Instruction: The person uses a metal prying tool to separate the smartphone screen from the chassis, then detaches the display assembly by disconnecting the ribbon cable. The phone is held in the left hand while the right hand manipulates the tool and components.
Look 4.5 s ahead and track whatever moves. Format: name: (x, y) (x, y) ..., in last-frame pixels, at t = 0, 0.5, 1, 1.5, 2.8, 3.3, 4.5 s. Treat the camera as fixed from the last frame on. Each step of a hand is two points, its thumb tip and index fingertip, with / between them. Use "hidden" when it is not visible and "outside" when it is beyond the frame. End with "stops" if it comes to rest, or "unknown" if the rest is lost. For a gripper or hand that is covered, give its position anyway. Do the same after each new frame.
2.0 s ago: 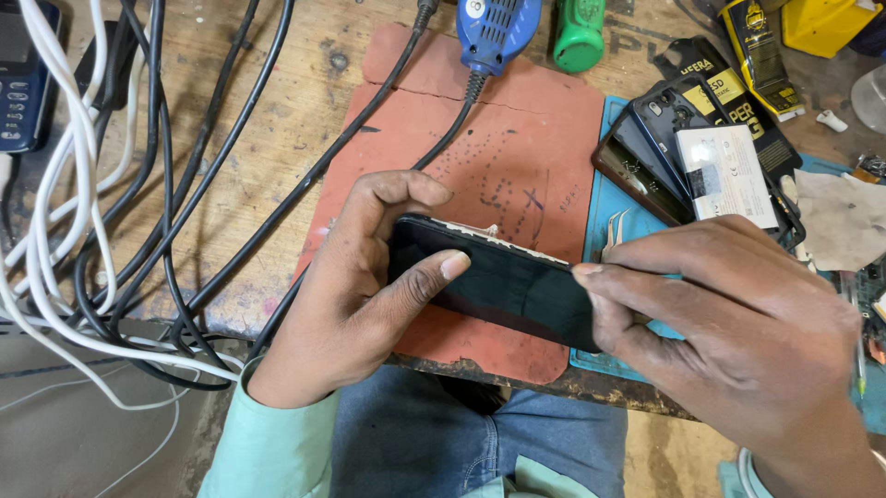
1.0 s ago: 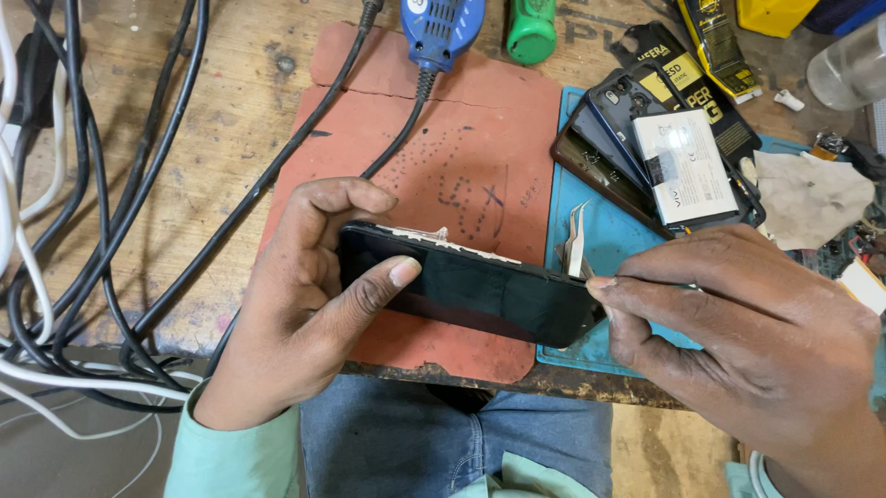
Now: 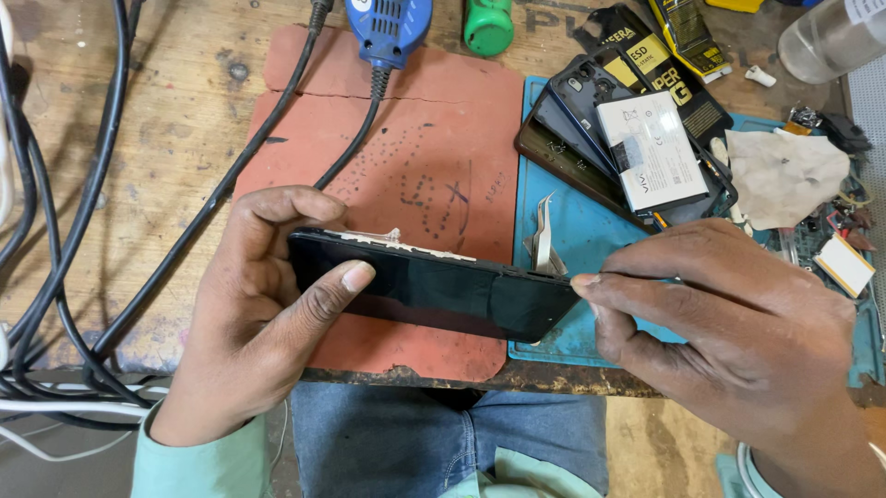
black smartphone: (435, 285) (423, 291) (426, 280) (429, 286) (474, 265) stops
small metal prying blade: (572, 282) (596, 303) (518, 307) (522, 318) (499, 157) (504, 161) (522, 154)
left hand: (357, 275)/(330, 210) (346, 283)/(318, 219) (387, 274)/(333, 194) (305, 259)/(455, 191) (418, 171)/(565, 151) (424, 178)/(569, 144) (432, 177)/(566, 126)
right hand: (593, 301)/(598, 279) (616, 313)/(632, 288) (535, 318)/(548, 290) (544, 343)/(550, 315) (549, 174)/(537, 121) (533, 180)/(531, 124) (534, 196)/(542, 139)

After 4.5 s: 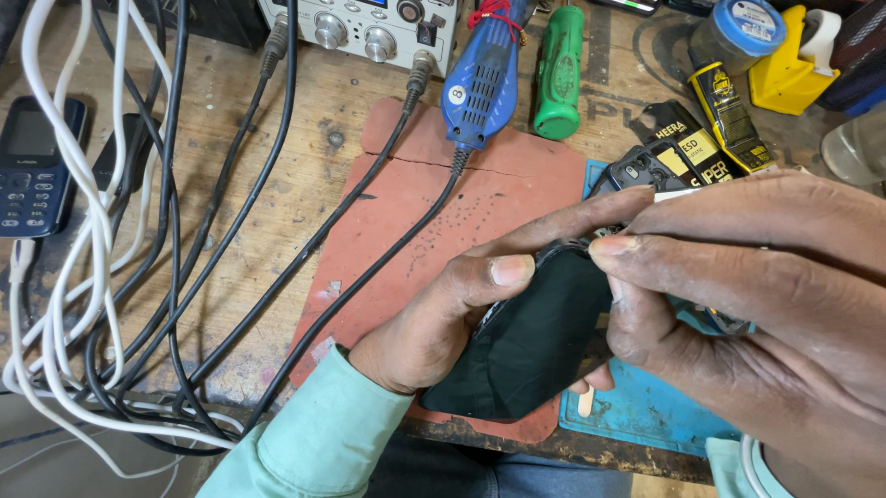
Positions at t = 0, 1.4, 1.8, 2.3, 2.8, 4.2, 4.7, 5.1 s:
black smartphone: (533, 335) (546, 337) (552, 339) (549, 346) (550, 349) (582, 340) (588, 346) (589, 341)
small metal prying blade: (592, 242) (640, 277) (681, 295) (719, 333) (687, 332) hidden hidden hidden
left hand: (520, 262)/(626, 214) (522, 280)/(637, 228) (515, 277)/(640, 219) (487, 304)/(629, 234) (485, 301)/(629, 242) (605, 330)/(624, 355) (635, 366)/(646, 375) (621, 364)/(638, 363)
right hand: (597, 278)/(617, 236) (648, 307)/(675, 273) (685, 321)/(718, 292) (733, 336)/(751, 320) (687, 349)/(722, 318) (669, 371)/(695, 320) (671, 384)/(697, 337) (671, 385)/(706, 328)

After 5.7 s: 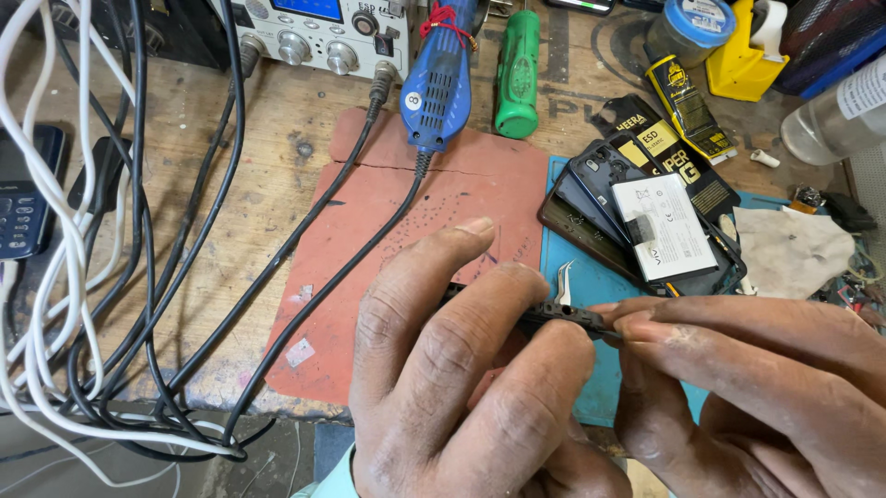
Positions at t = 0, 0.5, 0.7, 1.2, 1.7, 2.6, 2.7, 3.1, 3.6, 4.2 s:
black smartphone: (537, 321) (529, 315) (535, 317) (533, 316) (535, 319) (535, 322) (539, 326) (539, 322) (541, 321) (493, 298)
left hand: (556, 362)/(565, 335) (560, 365)/(566, 332) (563, 361)/(571, 335) (566, 370)/(569, 332) (589, 363)/(576, 331) (603, 384)/(587, 335) (600, 394)/(584, 338) (609, 371)/(581, 330) (609, 383)/(587, 326) (596, 338)/(589, 335)
right hand: (612, 360)/(670, 327) (609, 379)/(636, 319) (631, 363)/(667, 319) (599, 372)/(656, 333) (602, 370)/(645, 327) (616, 375)/(655, 330) (610, 372)/(651, 327) (608, 364)/(643, 323) (577, 363)/(643, 339) (601, 375)/(643, 326)

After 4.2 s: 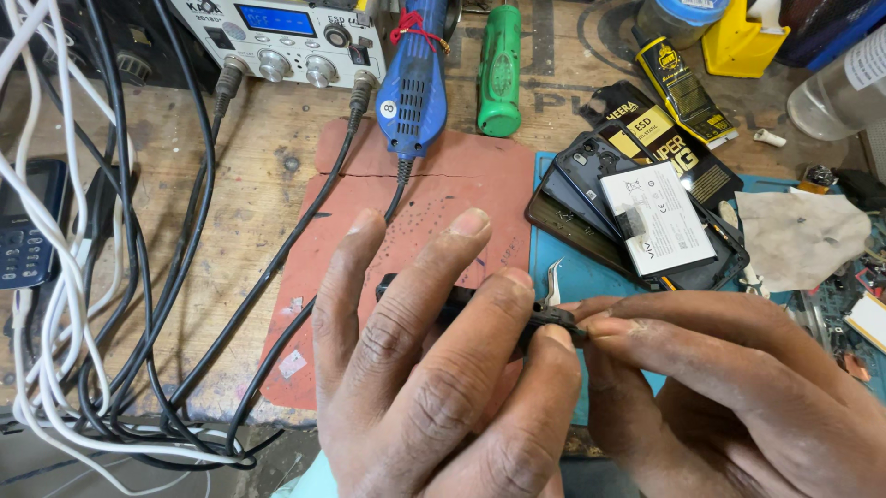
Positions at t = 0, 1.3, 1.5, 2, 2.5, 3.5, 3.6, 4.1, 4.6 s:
black smartphone: (464, 307) (430, 323) (431, 325) (506, 343) (508, 346) (508, 354) (511, 353) (484, 339) (487, 338)
small metal prying blade: (581, 336) (559, 349) (561, 351) (565, 360) (581, 367) (575, 377) (586, 375) (534, 296) (519, 285)
left hand: (572, 343)/(558, 342) (514, 362)/(517, 359) (521, 381)/(523, 369) (550, 396)/(524, 360) (556, 387)/(529, 358) (543, 388)/(514, 381) (536, 386)/(506, 379) (470, 363)/(474, 351) (524, 399)/(472, 340)
right hand: (591, 377)/(626, 327) (552, 383)/(583, 342) (565, 400)/(586, 349) (562, 395)/(583, 364) (557, 427)/(577, 366) (506, 427)/(532, 369) (499, 409)/(535, 368) (521, 324)/(526, 295) (705, 207)/(723, 178)

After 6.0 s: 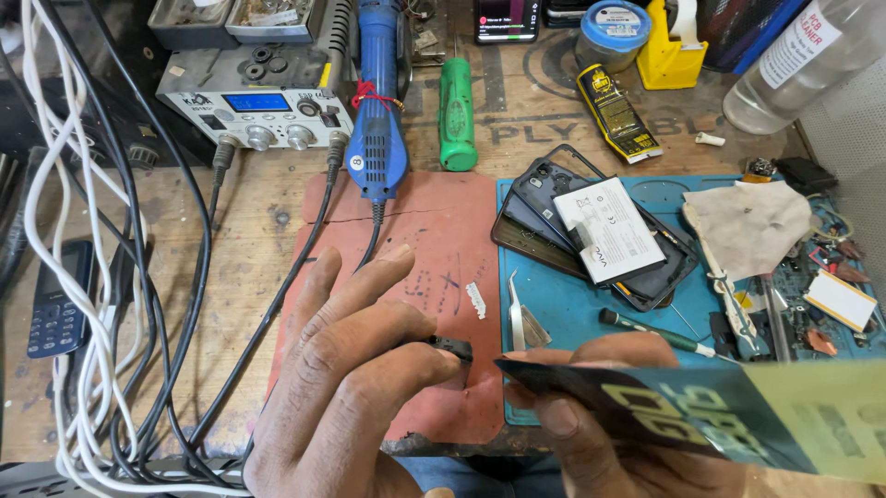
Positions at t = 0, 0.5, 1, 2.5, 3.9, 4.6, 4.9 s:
black smartphone: (443, 350) (448, 347) (445, 340) (442, 401) (446, 383) (443, 396) (434, 395)
black and yellow packaging card: (713, 412) (543, 443) hidden hidden (471, 441) hidden hidden
left hand: (449, 373)/(436, 363) (464, 390)/(444, 355) (490, 449)/(439, 339) (435, 434)/(423, 433) (450, 404)/(434, 400) (432, 421)/(421, 415) (410, 440)/(384, 442)
right hand: (562, 400)/(585, 368) (490, 398)/(553, 390) (480, 431)/(533, 382) (540, 451)/(513, 421) (503, 434)/(497, 397) (522, 437)/(510, 403) (522, 438)/(506, 396)

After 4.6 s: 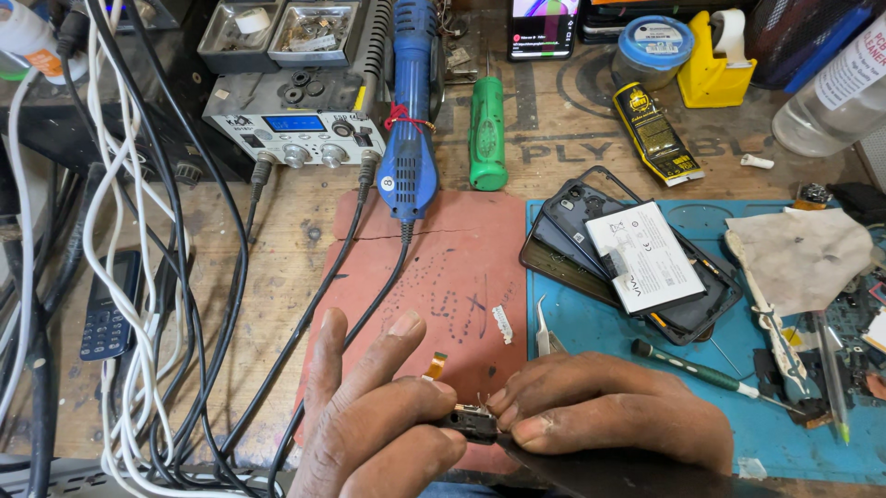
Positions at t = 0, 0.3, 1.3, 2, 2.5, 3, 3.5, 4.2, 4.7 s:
black smartphone: (465, 423) (457, 421) (458, 407) (462, 399) (356, 352) (421, 366) (465, 380) (450, 380) (447, 385)
black and yellow packaging card: (616, 473) (594, 471) (545, 471) (526, 470) (533, 456) (623, 471) (665, 450) (667, 484) outside
left hand: (453, 448)/(443, 442) (431, 465)/(405, 468) (474, 429)/(449, 418) (464, 425)/(439, 406) (318, 337)/(223, 306) (358, 345)/(291, 332) (447, 403)/(399, 374) (513, 436)/(506, 408) (507, 433)/(504, 419)
right hand: (546, 471)/(534, 436) (545, 472)/(530, 428) (497, 448)/(500, 424) (490, 448)/(491, 418) (472, 424)/(475, 394) (563, 449)/(555, 405) (610, 438)/(598, 396) (600, 465)/(586, 422) outside/(602, 457)

